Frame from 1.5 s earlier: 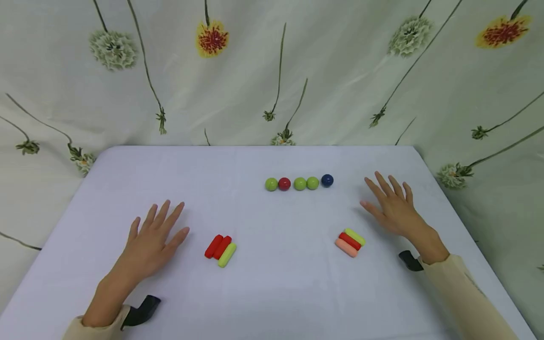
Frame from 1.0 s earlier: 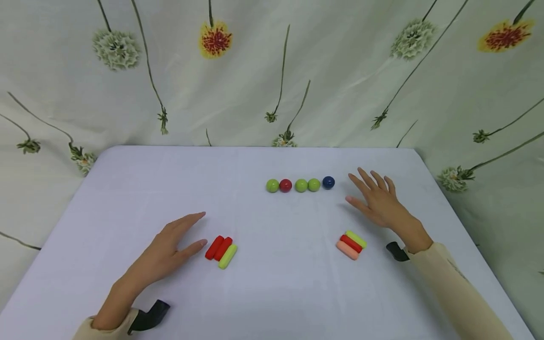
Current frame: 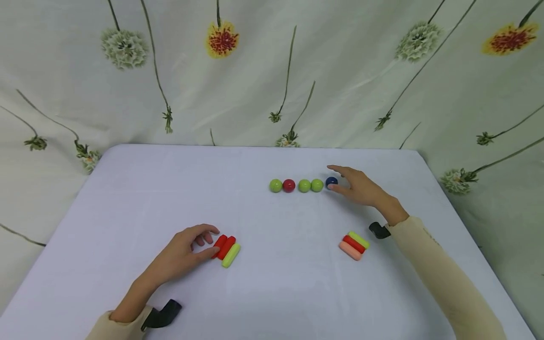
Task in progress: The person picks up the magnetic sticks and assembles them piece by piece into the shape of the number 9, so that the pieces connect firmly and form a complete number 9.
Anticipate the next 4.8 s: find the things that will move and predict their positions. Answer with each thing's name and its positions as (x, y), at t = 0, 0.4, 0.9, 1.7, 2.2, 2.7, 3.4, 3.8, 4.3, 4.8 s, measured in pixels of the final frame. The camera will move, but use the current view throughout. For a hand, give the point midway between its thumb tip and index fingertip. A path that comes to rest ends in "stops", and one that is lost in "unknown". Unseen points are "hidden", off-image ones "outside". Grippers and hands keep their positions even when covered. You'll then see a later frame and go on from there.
blue magnetic ball: (332, 183) (332, 183) (331, 183) (333, 184) (338, 180) (331, 195) (309, 225) stops
red magnetic stick: (218, 246) (218, 246) (217, 243) (216, 243) (216, 243) (216, 243) (217, 242) (215, 243) (213, 238) (228, 232)
left hand: (208, 243) (207, 244) (207, 244) (206, 243) (206, 243) (206, 244) (207, 245) (203, 244) (204, 240) (217, 235)
right hand: (318, 178) (318, 183) (320, 180) (319, 184) (324, 180) (316, 196) (295, 226) stops

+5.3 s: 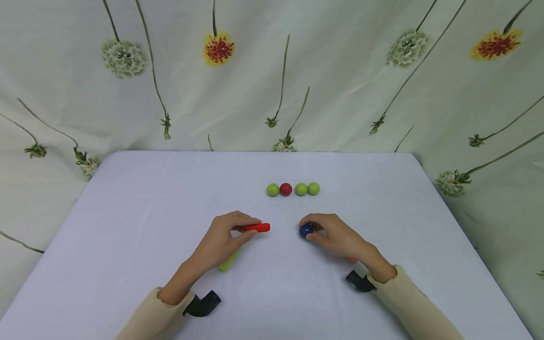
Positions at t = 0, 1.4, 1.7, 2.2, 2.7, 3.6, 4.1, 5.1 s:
red magnetic stick: (258, 228) (288, 232) (290, 232) (290, 232) (290, 232) (290, 232) (290, 232) (292, 228)
green magnetic ball: (273, 190) (273, 190) (273, 190) (273, 190) (273, 190) (272, 194) (268, 207) (272, 224)
left hand: (248, 229) (278, 233) (278, 231) (261, 197) (258, 183) (262, 193) (259, 206) (265, 225)

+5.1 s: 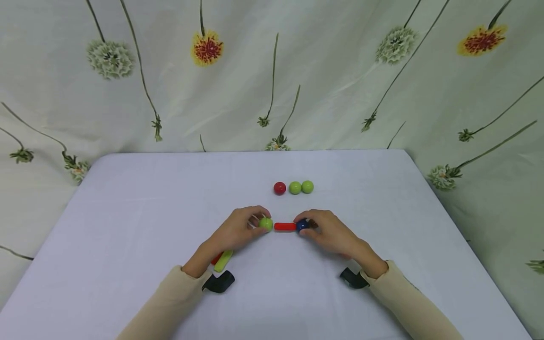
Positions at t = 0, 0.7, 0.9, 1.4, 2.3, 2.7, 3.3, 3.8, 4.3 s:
left hand: (258, 225) (259, 225) (259, 226) (259, 225) (228, 229) (219, 235) (208, 245) (208, 248) (209, 250)

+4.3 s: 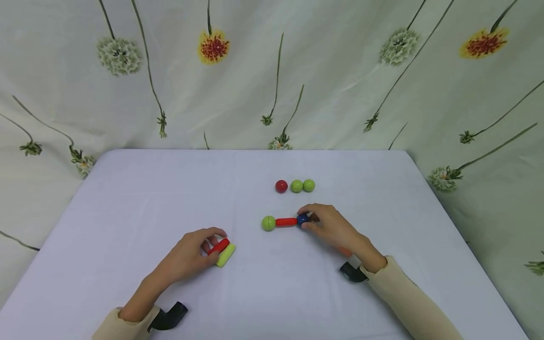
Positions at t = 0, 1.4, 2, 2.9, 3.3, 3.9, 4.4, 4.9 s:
red magnetic stick: (218, 247) (256, 234) (268, 238) stops
left hand: (212, 246) (249, 225) (261, 227) stops
right hand: (288, 220) (289, 220) (289, 220) (290, 220) (290, 219) (290, 218) (293, 210) (300, 181)

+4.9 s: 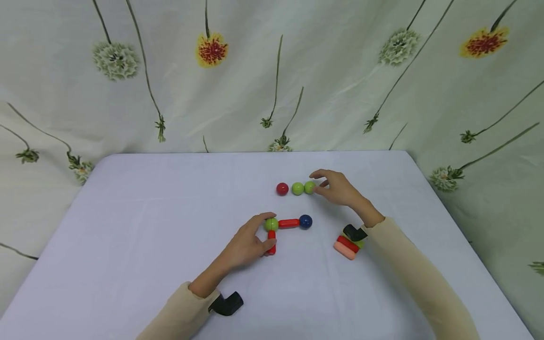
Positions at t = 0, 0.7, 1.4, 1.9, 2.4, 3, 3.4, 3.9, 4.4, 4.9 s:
green magnetic ball: (309, 187) (310, 187) (313, 189) (303, 214) (288, 248) (281, 261) (280, 260) (276, 262) (271, 260) (271, 260)
right hand: (300, 183) (297, 185) (301, 188) (289, 216) (272, 249) (266, 263) (265, 263) (265, 263) (272, 255) (305, 230)

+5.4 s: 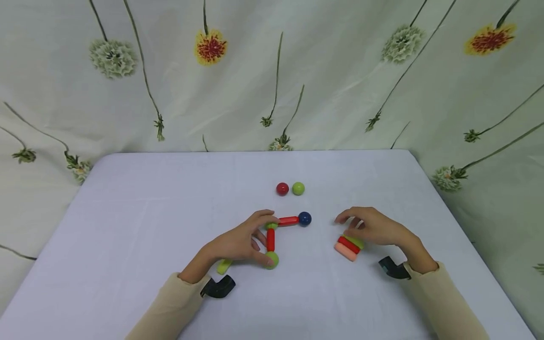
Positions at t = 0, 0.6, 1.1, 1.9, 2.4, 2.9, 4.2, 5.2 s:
yellow-green magnetic stick: (354, 241) (352, 238) (344, 227) (320, 226) (306, 238) (297, 249) (292, 256) (292, 254)
left hand: (267, 240) (266, 246) (266, 250) (267, 252) (267, 252) (266, 252) (267, 252) (269, 262)
right hand: (330, 228) (336, 235) (332, 226) (305, 227) (290, 242) (282, 252) stops

